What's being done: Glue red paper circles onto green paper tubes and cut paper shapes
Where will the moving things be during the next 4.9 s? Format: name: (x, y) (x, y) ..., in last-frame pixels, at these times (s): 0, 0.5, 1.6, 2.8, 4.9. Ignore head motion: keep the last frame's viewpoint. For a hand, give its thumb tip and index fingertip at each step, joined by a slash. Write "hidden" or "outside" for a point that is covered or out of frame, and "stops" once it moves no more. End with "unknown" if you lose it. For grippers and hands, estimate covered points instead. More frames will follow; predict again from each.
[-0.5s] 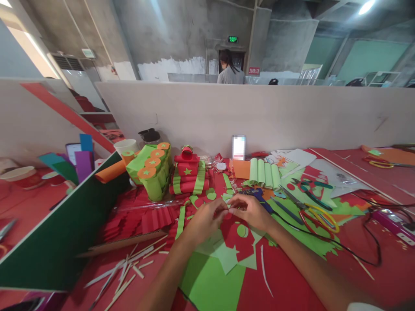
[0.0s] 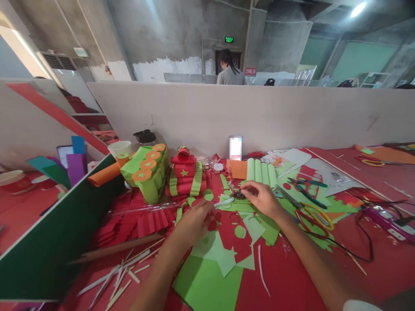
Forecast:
blue-gray pen: hidden hidden hidden (254, 205) (237, 208)
right hand: (243, 191)/(241, 191) (267, 189)/(269, 191) (269, 189)/(268, 192) (249, 213)/(250, 212) (236, 207)/(227, 209)

